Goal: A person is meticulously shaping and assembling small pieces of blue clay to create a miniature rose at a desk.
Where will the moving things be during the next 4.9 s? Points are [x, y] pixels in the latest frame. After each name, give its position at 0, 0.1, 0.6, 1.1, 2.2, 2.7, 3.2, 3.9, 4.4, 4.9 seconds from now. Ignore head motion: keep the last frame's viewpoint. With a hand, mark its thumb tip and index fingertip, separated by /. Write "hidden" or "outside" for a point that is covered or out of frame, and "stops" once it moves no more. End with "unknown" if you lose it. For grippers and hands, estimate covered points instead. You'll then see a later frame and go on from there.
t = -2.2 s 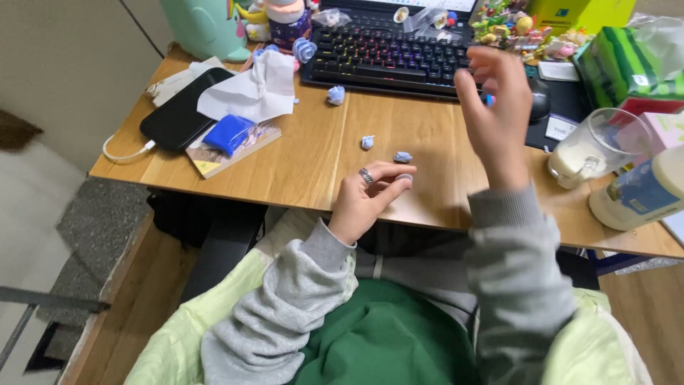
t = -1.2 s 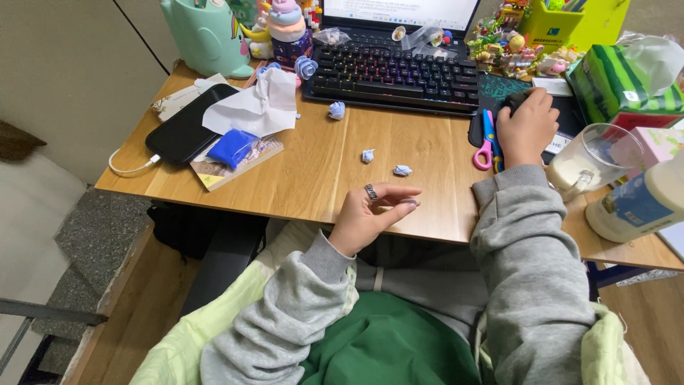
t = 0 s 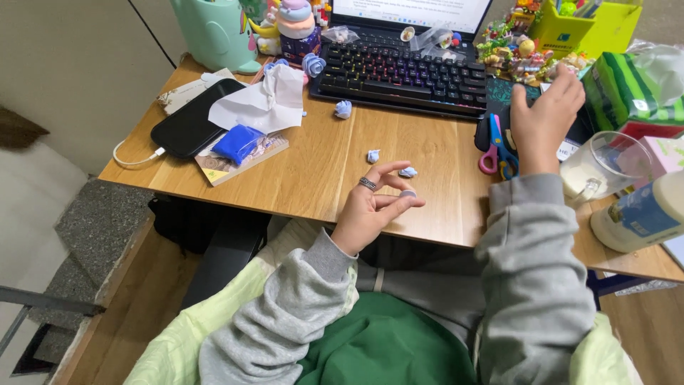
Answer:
flat light-blue clay petal: [407, 194] [409, 198] [403, 192] [410, 196] [412, 193] [416, 191] [417, 194] [420, 201] [417, 201] [414, 201]
left hand: [413, 198]/[409, 168] [415, 203]/[410, 171] [407, 195]/[386, 151] [414, 201]/[393, 157] [412, 200]/[413, 174] [420, 195]/[419, 193] [419, 198]/[420, 206] stops
right hand: [520, 85]/[558, 66] [508, 83]/[528, 63] [416, 188]/[408, 173] [412, 199]/[409, 194] [409, 199]/[409, 186] [422, 196]/[419, 184] [416, 203]/[419, 191] stops

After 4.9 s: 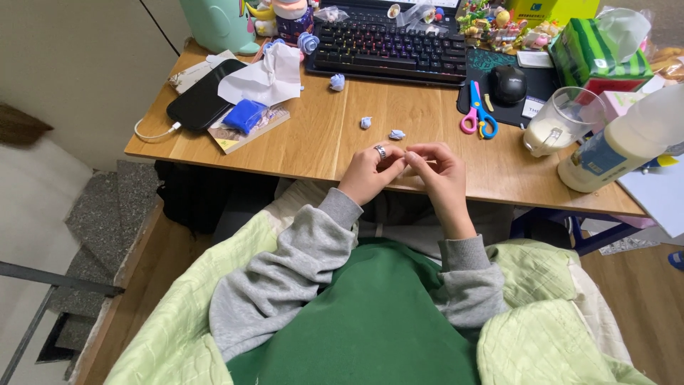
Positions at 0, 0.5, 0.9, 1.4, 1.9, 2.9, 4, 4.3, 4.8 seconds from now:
flat light-blue clay petal: [402, 152] [399, 152] [410, 146] [402, 144] [403, 145] [386, 136] [390, 135] stops
black computer mouse: [508, 83] [508, 83] [506, 68] [506, 72] stops
left hand: [406, 161]/[408, 159] [400, 151]/[403, 159] [407, 144]/[408, 152] [404, 146]/[403, 151] [403, 142]/[403, 153] [393, 136]/[395, 148] [395, 136]/[400, 150] [399, 138]/[408, 130] [394, 135]/[407, 135]
right hand: [405, 154]/[409, 146] [484, 73]/[495, 62] [491, 63]/[506, 43] [495, 75]/[514, 51] stops

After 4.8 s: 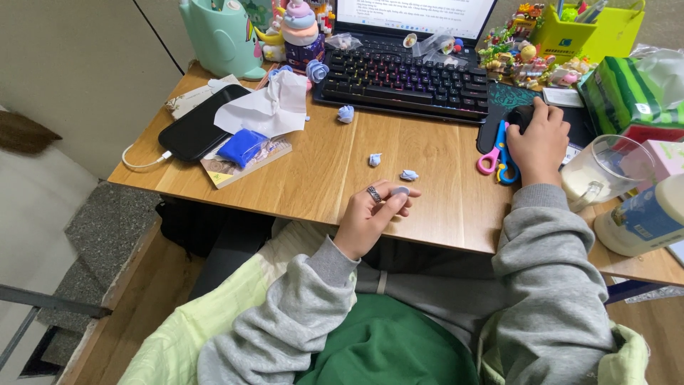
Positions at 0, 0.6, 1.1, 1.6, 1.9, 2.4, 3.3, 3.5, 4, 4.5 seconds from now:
left hand: [403, 196]/[417, 195] [405, 198]/[414, 209] [400, 195]/[405, 215] [403, 198]/[406, 222] [403, 189]/[406, 214] [408, 200]/[410, 217] [404, 200]/[405, 198] [401, 197]/[403, 199] [403, 198]/[403, 195] [401, 195]/[403, 190]
right hand: [516, 125]/[539, 99] [516, 125]/[538, 100] [517, 123]/[543, 96] [477, 123]/[480, 106] [397, 196]/[393, 176] [413, 196]/[410, 197] [412, 196]/[411, 197] [408, 198]/[409, 192] [405, 200]/[407, 203] [399, 203]/[400, 202]

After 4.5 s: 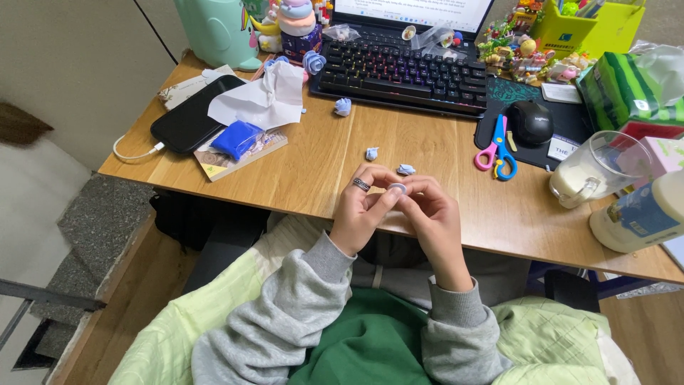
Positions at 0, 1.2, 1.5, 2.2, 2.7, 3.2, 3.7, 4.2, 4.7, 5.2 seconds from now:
right hand: [397, 195]/[398, 195] [514, 108]/[535, 93] [514, 107]/[535, 97] [514, 107]/[536, 90] [514, 108]/[541, 88] [515, 107]/[540, 88] [513, 103]/[546, 83] [521, 96]/[542, 81] [516, 110]/[537, 98] [517, 109]/[537, 98]

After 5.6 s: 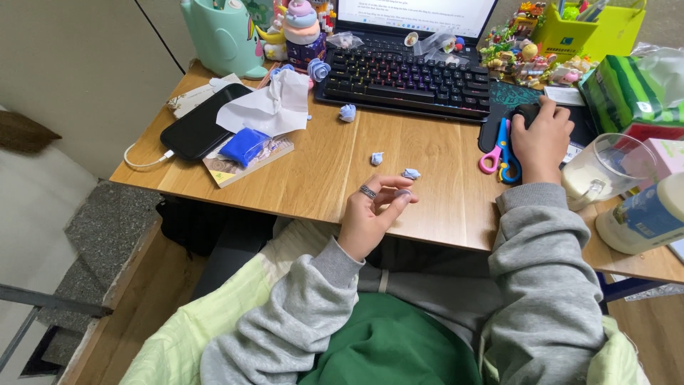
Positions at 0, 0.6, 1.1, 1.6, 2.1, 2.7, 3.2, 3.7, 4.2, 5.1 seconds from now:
flat light-blue clay petal: [402, 194] [407, 193] [405, 193] [412, 184] [440, 183] [451, 173] [455, 177] [483, 187] [474, 182] [458, 173]
left hand: [408, 198]/[409, 187] [412, 198]/[411, 188] [412, 199]/[409, 180] [398, 192]/[388, 157] [455, 215]/[434, 157] [547, 237]/[501, 179] [598, 262]/[527, 193] [577, 167]/[557, 172] [544, 298]/[587, 165] [427, 182]/[437, 157]
right hand: [520, 115]/[543, 98] [519, 116]/[541, 99] [463, 141]/[467, 126] [407, 185]/[408, 181] [442, 182]/[440, 180] [448, 176]/[445, 174] [438, 186]/[438, 182] [451, 169]/[452, 161] [448, 166]/[450, 154] [456, 175]/[453, 167]

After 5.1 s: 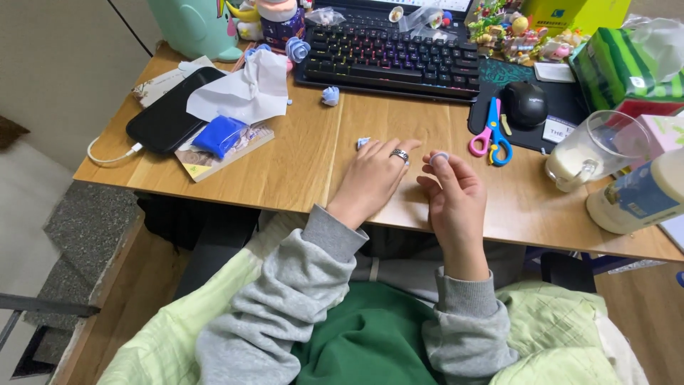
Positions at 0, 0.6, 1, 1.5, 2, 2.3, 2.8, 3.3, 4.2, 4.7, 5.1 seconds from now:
flat light-blue clay petal: [439, 157] [429, 177] [437, 173] [418, 179] [420, 177] [424, 174] [417, 178] [418, 176] [414, 178] stops
small light-blue clay rosebud: hidden [402, 171] [410, 163] [417, 169] stops
left hand: [409, 168]/[418, 141] [416, 178]/[405, 134] [410, 174]/[396, 133] [412, 179]/[408, 147] [406, 173]/[402, 145] [407, 174]/[404, 146] [407, 176]/[405, 150] [408, 177]/[407, 153] [405, 173]/[407, 153] [408, 181]/[405, 150] [404, 175]/[402, 149]
right hand: [437, 160]/[434, 152] [426, 178]/[423, 168] [434, 175]/[430, 167] [411, 181]/[424, 163] [416, 180]/[428, 159] [419, 179]/[432, 158] [413, 181]/[431, 166] [415, 179]/[431, 165] [416, 177]/[422, 164] [413, 178]/[419, 158] [411, 180]/[416, 168]

